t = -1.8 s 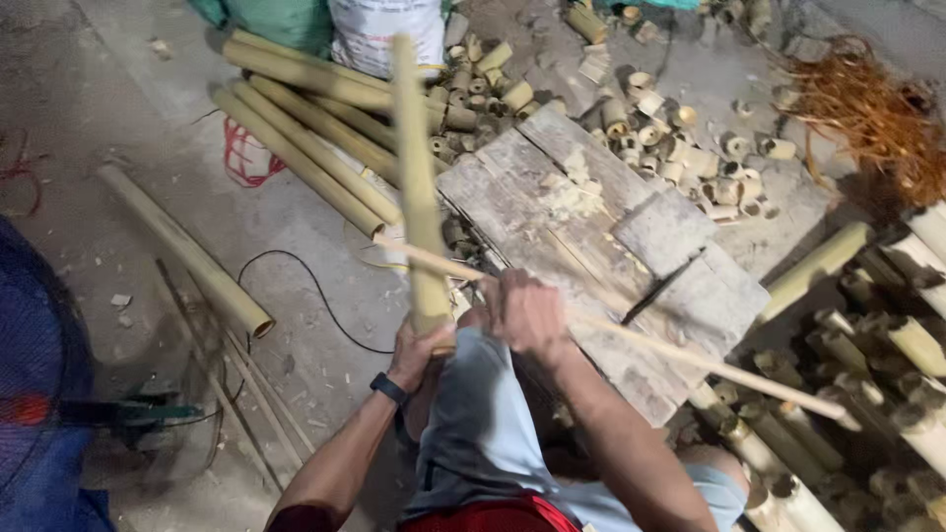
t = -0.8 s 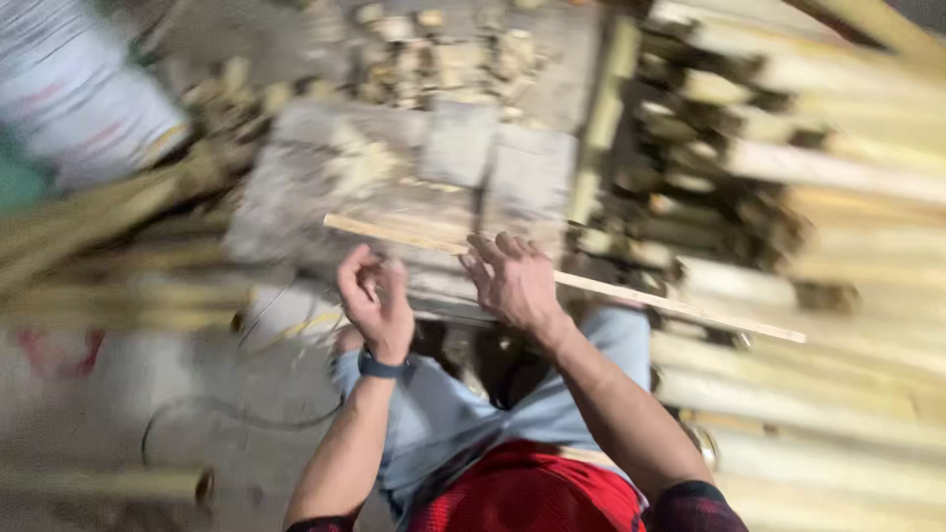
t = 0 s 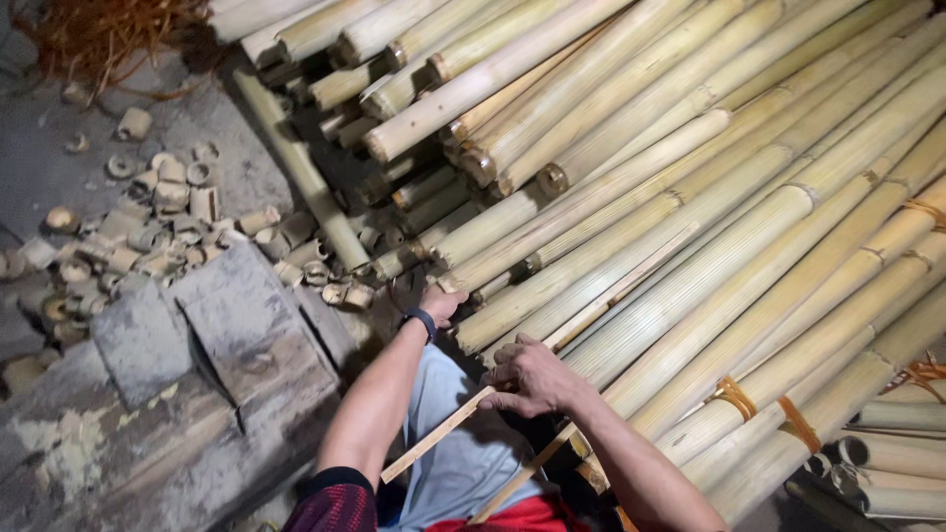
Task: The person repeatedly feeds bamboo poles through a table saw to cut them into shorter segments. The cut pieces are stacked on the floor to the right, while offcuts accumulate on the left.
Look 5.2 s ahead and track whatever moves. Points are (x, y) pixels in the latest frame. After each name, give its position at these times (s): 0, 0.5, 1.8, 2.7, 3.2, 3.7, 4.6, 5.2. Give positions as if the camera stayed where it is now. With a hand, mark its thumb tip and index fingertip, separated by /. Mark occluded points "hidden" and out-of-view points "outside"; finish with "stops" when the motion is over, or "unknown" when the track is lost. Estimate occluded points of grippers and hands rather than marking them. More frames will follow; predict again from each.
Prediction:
thin bamboo measuring strip: (547, 347) (517, 292) (460, 277) (468, 234) (449, 233) (450, 233) hidden hidden
medium cream bamboo pole: (584, 202) (565, 214) (412, 313) (397, 270) (385, 262) (378, 259) (380, 260) (436, 279)
left hand: (464, 293)/(451, 284) (434, 291)/(418, 288) (269, 378)/(257, 367) (355, 329)/(306, 304) (341, 330)/(300, 296) (332, 327)/(300, 301) (362, 321)/(319, 296) (197, 400)/(175, 415)
right hand: (483, 411)/(485, 385) (496, 326)/(492, 301) (477, 271)/(461, 257) (422, 283)/(399, 249) (406, 286)/(400, 237) (396, 291)/(400, 233) (382, 292)/(371, 246) (425, 294)/(457, 267)

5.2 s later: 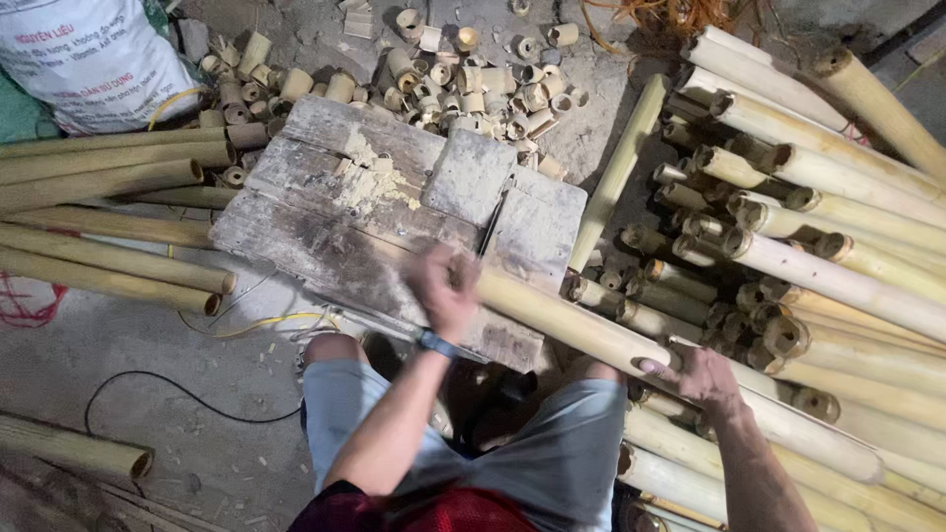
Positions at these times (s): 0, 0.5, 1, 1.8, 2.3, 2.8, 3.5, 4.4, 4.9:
thin bamboo measuring strip: hidden hidden (647, 355) (627, 370) (718, 353) (686, 351) (649, 348) hidden hidden
medium cream bamboo pole: (673, 369) (678, 401) (663, 403) (670, 410) (807, 416) outside (665, 377) (671, 351) (668, 342)
left hand: (476, 258)/(456, 251) (449, 236)/(446, 233) (499, 300)/(482, 259) (468, 309)/(446, 294) (503, 305)/(477, 291) (626, 317)/(609, 258) (555, 267)/(521, 272) (583, 332)/(581, 285) (581, 334)/(583, 279)
right hand: (645, 365)/(675, 371) (632, 387)/(659, 366) (620, 385)/(659, 357) (696, 388)/(676, 390) (799, 357)/(788, 353) (933, 308)/outside (616, 369)/(657, 331) (638, 363)/(664, 330) (659, 369)/(680, 325)

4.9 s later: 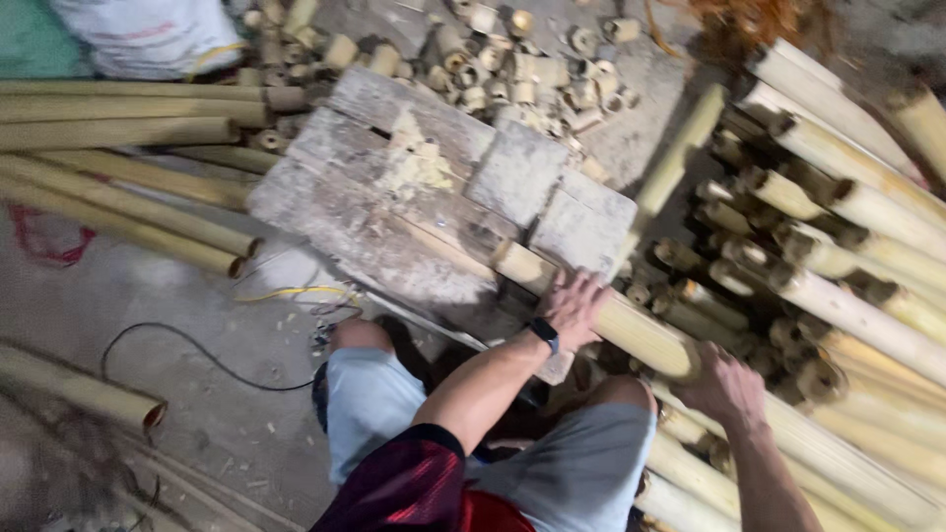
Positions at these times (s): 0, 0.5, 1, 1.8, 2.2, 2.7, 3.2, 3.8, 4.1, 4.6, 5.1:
thin bamboo measuring strip: hidden hidden hidden hidden hidden (520, 236) (406, 347) (427, 304) (651, 380) (792, 498) (817, 503)
medium cream bamboo pole: (702, 369) (663, 346) (621, 322) (680, 370) (692, 364) (489, 140) (208, 239) (116, 362) stops
long pale pinkish bamboo pole: (865, 325) (865, 325) (865, 325) (865, 325) (865, 325) (865, 325) (865, 325) (865, 325) (865, 325) (865, 325) outside
left hand: (599, 343)/(609, 288) (623, 358)/(629, 297) (632, 364)/(644, 308) (591, 349)/(603, 289) (482, 321)/(485, 276) (342, 377)/(315, 366) (306, 328)/(320, 333) (332, 247)/(315, 233) (556, 330)/(557, 320) (704, 331)/(697, 303) (789, 312)/(760, 303)
right hand: (672, 390)/(700, 349) (676, 377)/(705, 347) (648, 337)/(672, 312) (676, 364)/(703, 360) (676, 392)/(668, 335) (466, 232)/(523, 226) (319, 335)/(332, 329) (414, 307)/(415, 291) (617, 352)/(625, 336) (786, 480)/(788, 473) (816, 501)/(814, 489)

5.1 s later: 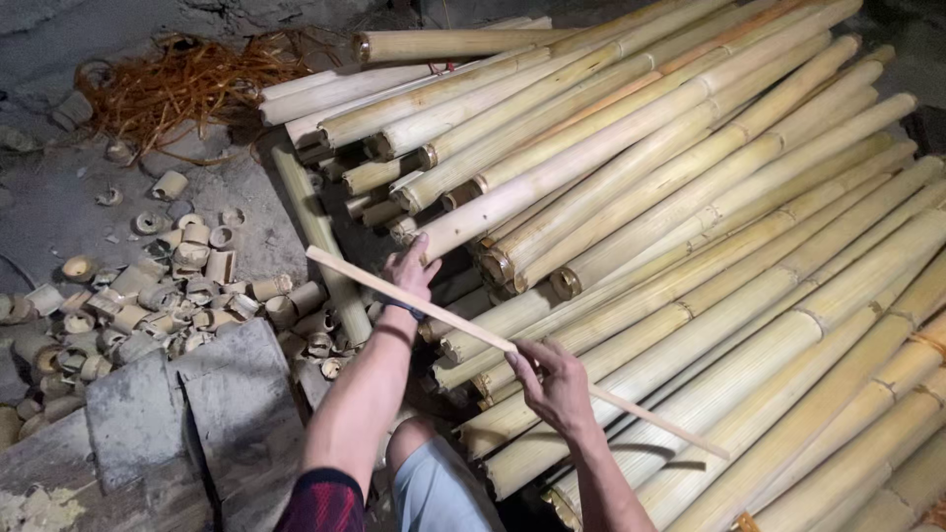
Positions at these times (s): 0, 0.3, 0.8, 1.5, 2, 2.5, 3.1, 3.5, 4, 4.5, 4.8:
thin bamboo measuring strip: (517, 352) (513, 330) (463, 372) (503, 354) (539, 321) (533, 303) (521, 287) (511, 287) (503, 279) (501, 277) (509, 287)
long pale pinkish bamboo pole: (636, 130) (599, 219) (419, 397) outside (350, 457) (346, 412) (329, 406) (330, 394) (324, 391) (339, 385) (345, 389)
left hand: (423, 236)/(415, 244) (390, 376)/(357, 371) outside outside/(250, 503) (376, 423)/(333, 386) (342, 404)/(331, 375) (355, 407)/(313, 372) (348, 403)/(327, 358) (344, 405)/(299, 366) (336, 399)/(309, 370) (335, 411)/(309, 378)
right hand: (510, 355)/(512, 343) (527, 344)/(530, 329) (453, 398)/(444, 348) (487, 354)/(467, 336) (519, 325)/(511, 302) (533, 329)/(514, 290) (528, 324)/(507, 282) (511, 317)/(498, 278) (502, 316)/(494, 274) (508, 312)/(491, 265) (511, 319)/(494, 283)

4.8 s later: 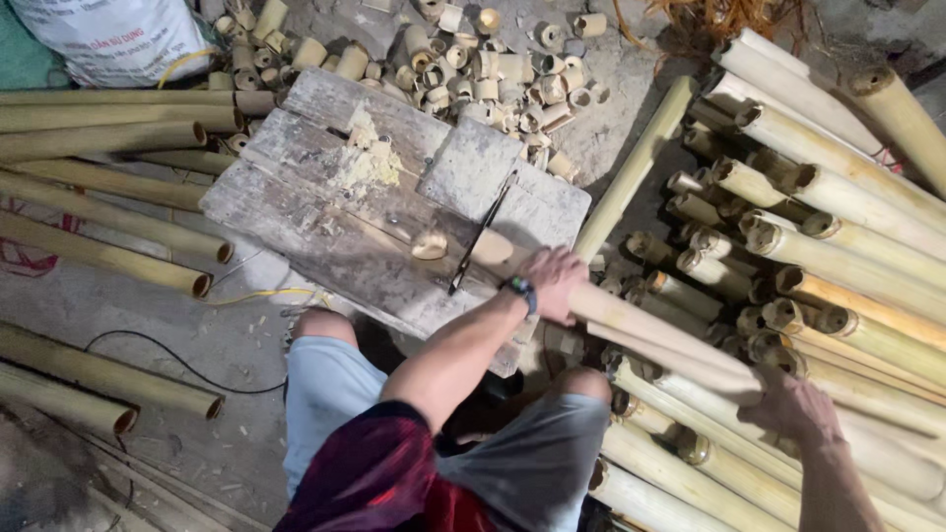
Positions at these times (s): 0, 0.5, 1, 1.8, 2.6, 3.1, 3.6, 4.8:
thin bamboo measuring strip: (769, 396) (679, 429) (579, 368) (569, 387) hidden hidden hidden hidden
long pale pinkish bamboo pole: (754, 387) (678, 429) (645, 430) (738, 491) (675, 437) (672, 429) (557, 384) (512, 291)
small bamboo end ring: (429, 245) (429, 245) (429, 245) (429, 245) (424, 220) hidden hidden hidden
left hand: (564, 324)/(570, 283) (410, 278)/(372, 246) (396, 281)/(373, 251) (353, 262)/(346, 257) (413, 242)/(432, 204) (465, 197)/(471, 172) (462, 350)/(497, 326) (355, 262)/(381, 211)
right hand: (740, 417)/(754, 376) (627, 427)/(653, 394) (537, 351)/(544, 326) (591, 430)/(642, 389) (654, 439)/(677, 417) (642, 439)/(671, 405) (530, 412)/(552, 345) (585, 345)/(603, 303)

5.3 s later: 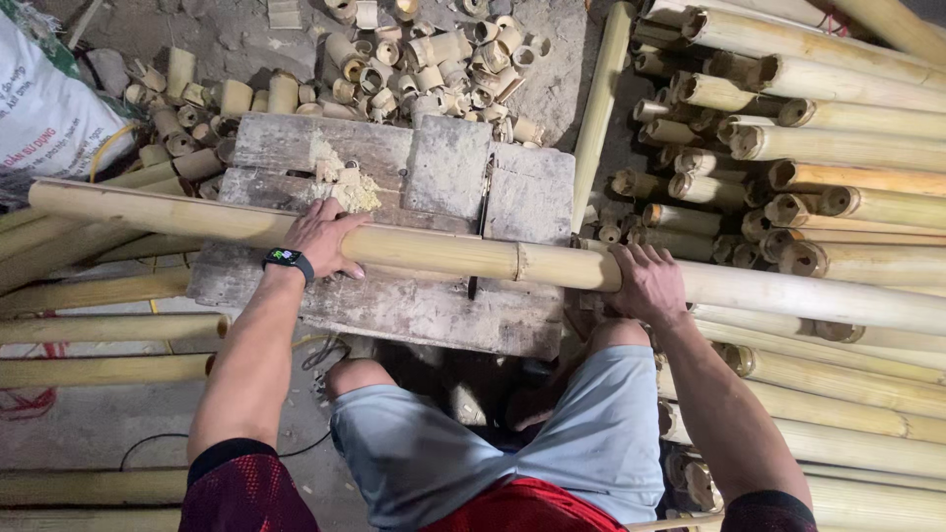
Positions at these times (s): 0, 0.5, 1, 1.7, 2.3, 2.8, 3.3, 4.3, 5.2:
thin bamboo measuring strip: (259, 211) (246, 208) (279, 197) (269, 189) (267, 188) (291, 198) (272, 224) (248, 271) (175, 367)
long pale pinkish bamboo pole: (520, 262) (515, 252) (515, 243) (513, 240) (511, 246) (512, 244) (711, 312) (717, 361) (717, 361)
short tan bamboo tube: hidden hidden hidden hidden hidden hidden (273, 236) (240, 276) (93, 378)
left hand: (359, 280)/(368, 219) (356, 273)/(360, 208) (352, 241)/(346, 205) (365, 236)/(342, 196) (366, 243)/(339, 199) (370, 237)/(351, 207) (342, 293)/(348, 234) (351, 343)/(370, 303) (199, 368)/(142, 406)
right hand: (604, 293)/(616, 245) (603, 287)/(614, 241) (594, 281)/(614, 235) (595, 282)/(611, 237) (597, 288)/(618, 248) (596, 278)/(634, 251) (603, 320)/(621, 276) (427, 431)/(430, 330) (315, 399)/(316, 388)

